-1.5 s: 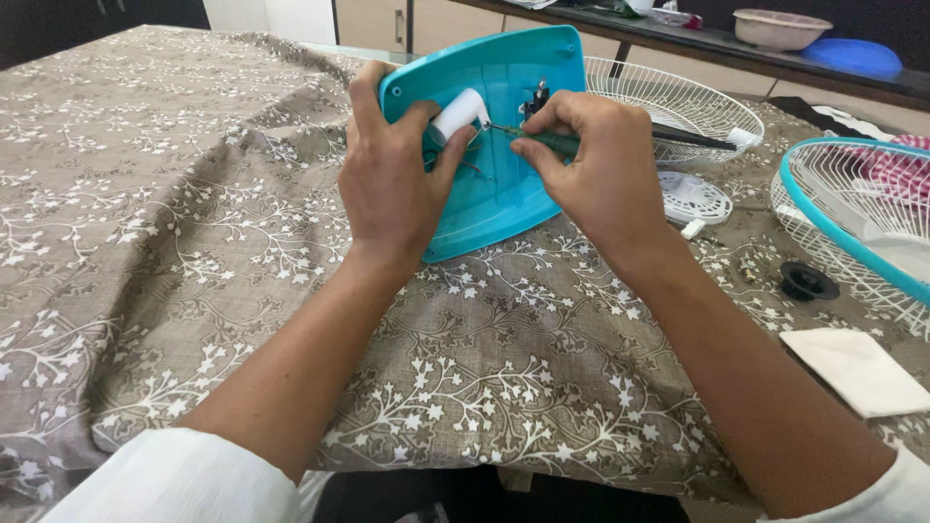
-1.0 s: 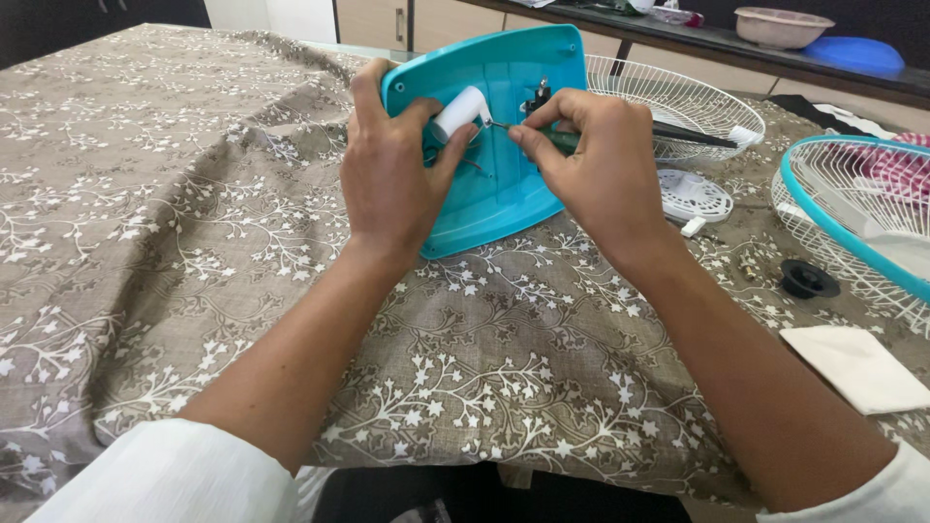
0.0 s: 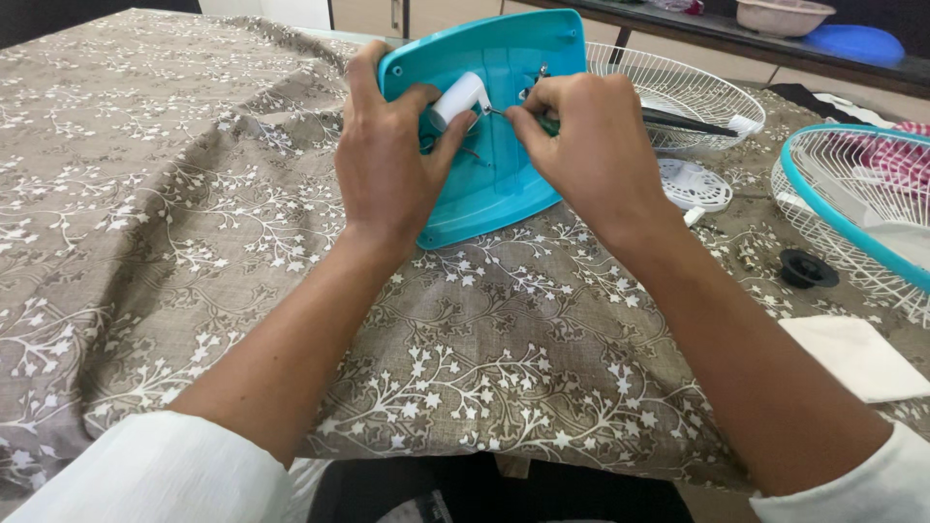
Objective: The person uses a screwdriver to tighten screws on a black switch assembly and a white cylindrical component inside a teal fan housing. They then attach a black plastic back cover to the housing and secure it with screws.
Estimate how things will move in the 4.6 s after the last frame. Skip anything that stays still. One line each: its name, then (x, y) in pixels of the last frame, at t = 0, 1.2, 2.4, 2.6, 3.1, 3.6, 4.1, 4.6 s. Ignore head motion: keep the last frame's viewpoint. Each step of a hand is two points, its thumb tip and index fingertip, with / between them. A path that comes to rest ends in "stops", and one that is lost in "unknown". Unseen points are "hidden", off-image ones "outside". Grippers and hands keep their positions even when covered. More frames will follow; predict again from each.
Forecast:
teal fan housing: (487, 137) (482, 134) (484, 129) (487, 126) (487, 130) (461, 75) (514, 85) (496, 85)
green screwdriver: (543, 123) (502, 124) (532, 147) (544, 139) (561, 144) (551, 142) (605, 116) (582, 117)
left hand: (469, 121)/(432, 103) (452, 109)/(425, 102) (460, 127)/(443, 84) (451, 125)/(441, 83) (452, 120)/(415, 47) (403, 82)/(351, 47) (439, 88)/(376, 7) (390, 91)/(377, 47)
right hand: (512, 114)/(525, 110) (512, 124)/(507, 147) (492, 146)/(516, 166) (506, 139)/(527, 161) (525, 136)/(551, 192) (516, 131)/(520, 155) (571, 102)/(562, 126) (526, 113)/(548, 139)

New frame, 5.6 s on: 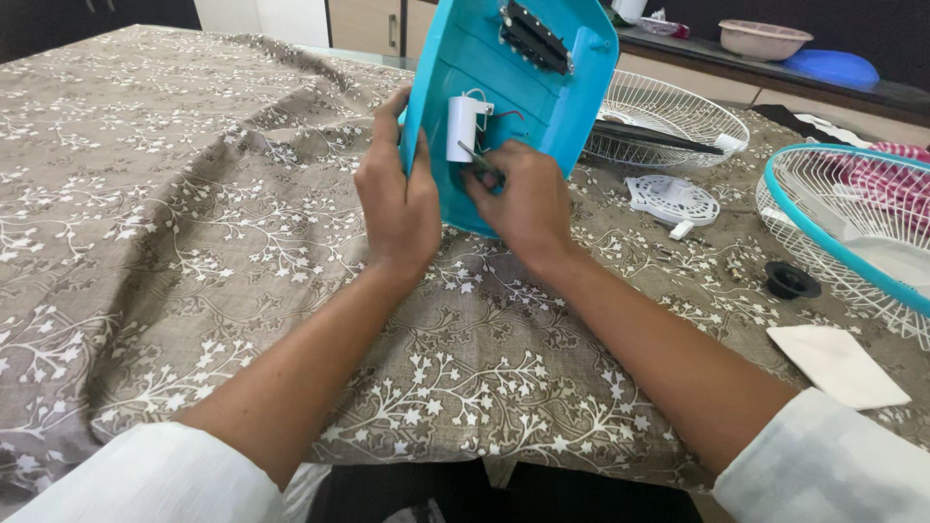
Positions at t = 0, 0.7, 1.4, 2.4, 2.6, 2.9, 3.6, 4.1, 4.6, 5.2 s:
teal fan housing: (511, 102) (502, 106) (507, 106) (491, 99) (421, 53) (382, 38) (450, 115) (464, 112) stops
green screwdriver: (487, 167) (538, 148) (469, 181) (584, 131) (579, 134) (515, 150) (544, 173) (623, 155) (686, 166) (682, 144)
left hand: (415, 129)/(407, 86) (404, 125)/(398, 87) (405, 130)/(399, 91) (377, 106)/(374, 79) (304, 90)/(305, 89) (276, 105)/(274, 107) (370, 81)/(385, 112) (391, 91)/(410, 115) (387, 85)/(411, 126) (362, 78)/(382, 154)
right hand: (466, 176)/(475, 164) (499, 143)/(506, 148) (469, 193)/(450, 166) (557, 117)/(558, 100) (529, 116)/(552, 96) (487, 133)/(490, 108) (525, 192)/(535, 192) (599, 186)/(604, 191) (652, 196)/(671, 194) (671, 156)/(691, 117)

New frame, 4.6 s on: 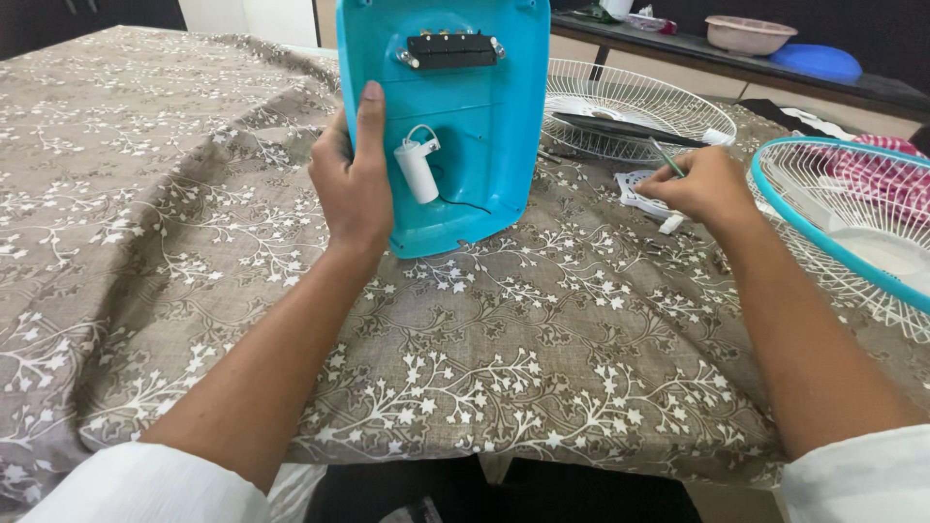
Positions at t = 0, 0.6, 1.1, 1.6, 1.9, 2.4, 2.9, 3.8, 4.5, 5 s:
teal fan housing: (448, 113) (449, 117) (442, 115) (441, 113) (437, 116) (425, 112) (393, 105) (350, 47) (341, 43) (345, 54)
green screwdriver: (671, 163) (667, 141) (677, 144) (753, 125) (672, 167) (597, 172) (577, 190) (562, 168) (561, 165) (575, 163)
black plastic back cover: (626, 129) (626, 129) (608, 128) (677, 63) (683, 44) (522, 66) (484, 78) (476, 107) (456, 121) (459, 121)
left hand: (369, 88)/(396, 129) (343, 82)/(367, 157) (337, 83)/(376, 148) (339, 79)/(359, 156) (336, 82)/(359, 158) (339, 77)/(368, 120) (418, 111)/(385, 56) (388, 102)/(389, 93) (379, 103)/(313, 41) (378, 97)/(315, 36)
right hand: (640, 194)/(658, 191) (657, 153)/(675, 115) (653, 154)/(662, 140) (717, 88)/(740, 117) (725, 95)/(705, 111) (587, 126)/(590, 132) (559, 148)/(569, 152) (533, 151)/(546, 130) (532, 158)/(535, 138) (542, 151)/(541, 134)

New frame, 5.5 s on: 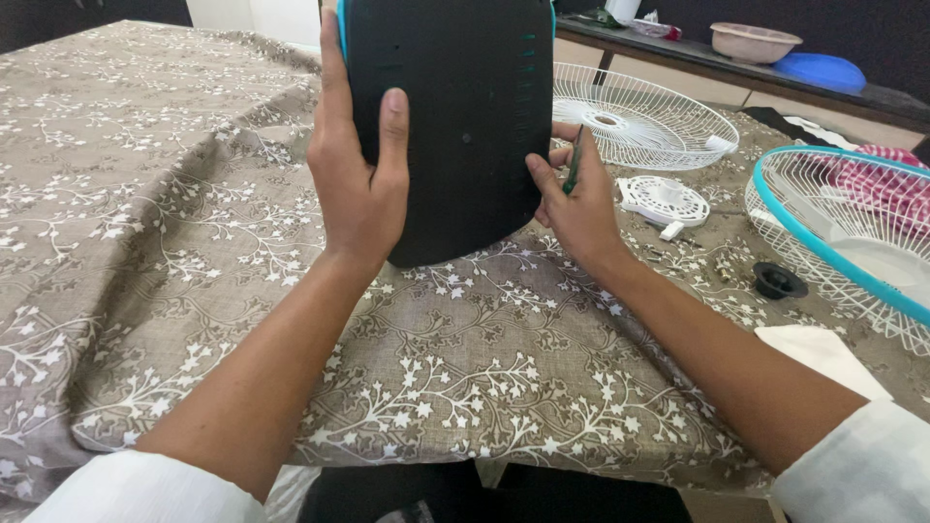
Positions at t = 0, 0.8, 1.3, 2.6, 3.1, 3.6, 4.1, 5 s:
teal fan housing: (343, 29) (358, 47) (348, 35) (345, 71) (376, 98) (376, 98) (376, 98) (348, 98)
green screwdriver: (574, 166) (584, 172) (584, 175) (614, 152) (643, 165) (586, 176) (714, 125) (584, 184)
black plastic back cover: (455, 119) (467, 108) (461, 112) (469, 109) (609, 57) (536, 74) (521, 135) (464, 96)
left hand: (393, 97)/(327, 31) (386, 101)/(331, 37) (377, 96)/(327, 32) (380, 88)/(316, 27) (502, 161)/(483, 112) (506, 166)/(497, 154) (443, 109)/(431, 103) (360, 93)/(297, 36)
right hand: (532, 159)/(544, 134) (545, 155)/(551, 135) (549, 153)/(549, 137) (576, 125)/(567, 128) (663, 102)/(656, 118) (589, 120)/(589, 140) (681, 85)/(676, 76) (565, 139)/(560, 140)

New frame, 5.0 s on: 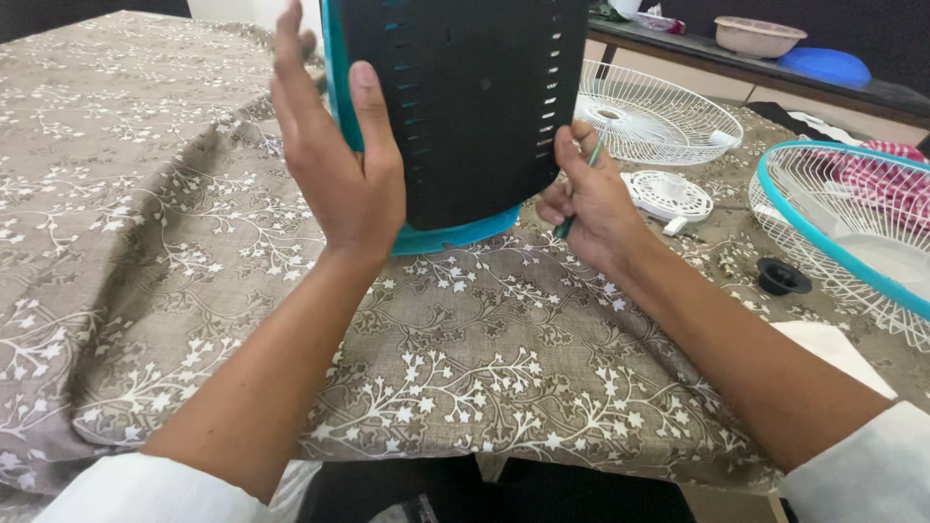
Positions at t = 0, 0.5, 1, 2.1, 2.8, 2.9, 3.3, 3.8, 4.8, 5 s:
teal fan housing: (343, 87) (412, 254) outside (332, 39) (420, 89) (430, 87) (439, 84) (455, 88) (351, 51) (325, 44)
green screwdriver: (584, 177) (586, 170) (576, 172) (560, 179) (582, 173) (583, 172) (579, 176) (578, 177) (550, 177) (548, 180)
black plastic back cover: (462, 87) (448, 106) (445, 116) (453, 113) (504, 85) (512, 82) (518, 84) (525, 84) (462, 99) (445, 109)
left hand: (356, 84)/(291, 25) (355, 82)/(309, 19) (355, 83)/(311, 24) (366, 90)/(317, 36) (473, 164)/(389, 40) (472, 166)/(404, 51) (472, 172)/(417, 67) (464, 148)/(435, 77) (400, 118)/(351, 63) (381, 80)/(326, 44)
right hand: (565, 132)/(560, 133) (525, 180)/(543, 185) (519, 187)/(535, 182) (506, 194)/(516, 167) (551, 147)/(551, 172) (555, 145)/(556, 173) (552, 153)/(550, 182) (553, 154)/(547, 178) (499, 198)/(513, 152) (493, 203)/(504, 149)

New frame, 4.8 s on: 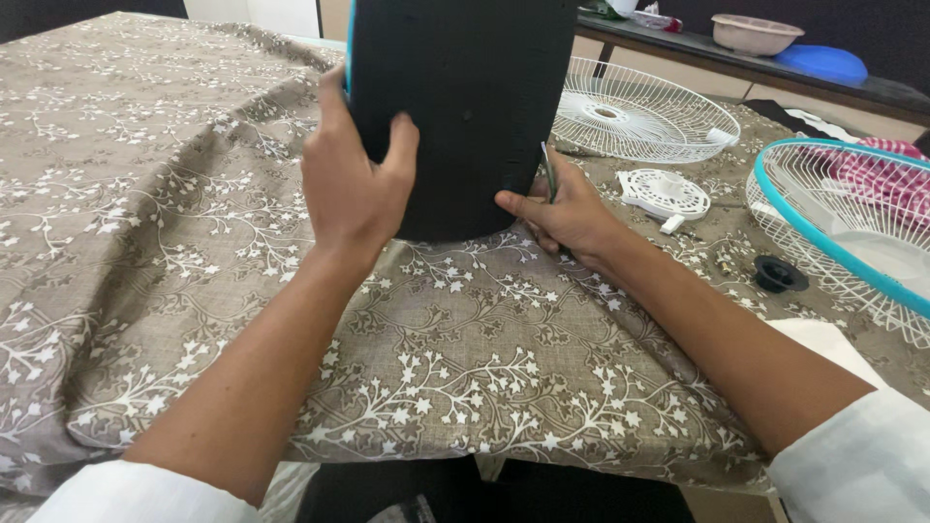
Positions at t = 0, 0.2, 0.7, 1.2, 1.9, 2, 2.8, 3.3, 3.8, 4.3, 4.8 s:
teal fan housing: (350, 51) (324, 44) (318, 75) (319, 73) (316, 80) (318, 82) (321, 80) (317, 82) (320, 73) (324, 58) (326, 54)
green screwdriver: (551, 177) (549, 180) (547, 183) (597, 152) (696, 187) (686, 195) (660, 31) (618, 52) (606, 86) (601, 92) (623, 8)
black plastic back cover: (462, 99) (445, 109) stops
small metal screw: hidden hidden hidden hidden (660, 244) (652, 247) (566, 10) hidden hidden hidden (536, 3)
left hand: (400, 118)/(351, 63) (381, 80)/(326, 44) (371, 81)/(336, 51) (369, 83)/(341, 60) (369, 82)/(347, 71) (371, 82)/(348, 71) (371, 75)/(345, 64) (371, 84)/(348, 72) (372, 78)/(346, 62) (398, 82)/(363, 72) (425, 92)/(370, 80)
right hand: (500, 199)/(514, 152) (494, 203)/(505, 149) (496, 219)/(500, 154) (546, 184)/(555, 169) (663, 240)/(663, 228) (653, 249)/(654, 235) (584, 22)/(583, 13) (549, 3)/(570, 24) (553, 7)/(569, 16) outside/(577, 7) (551, 4)/(597, 8)

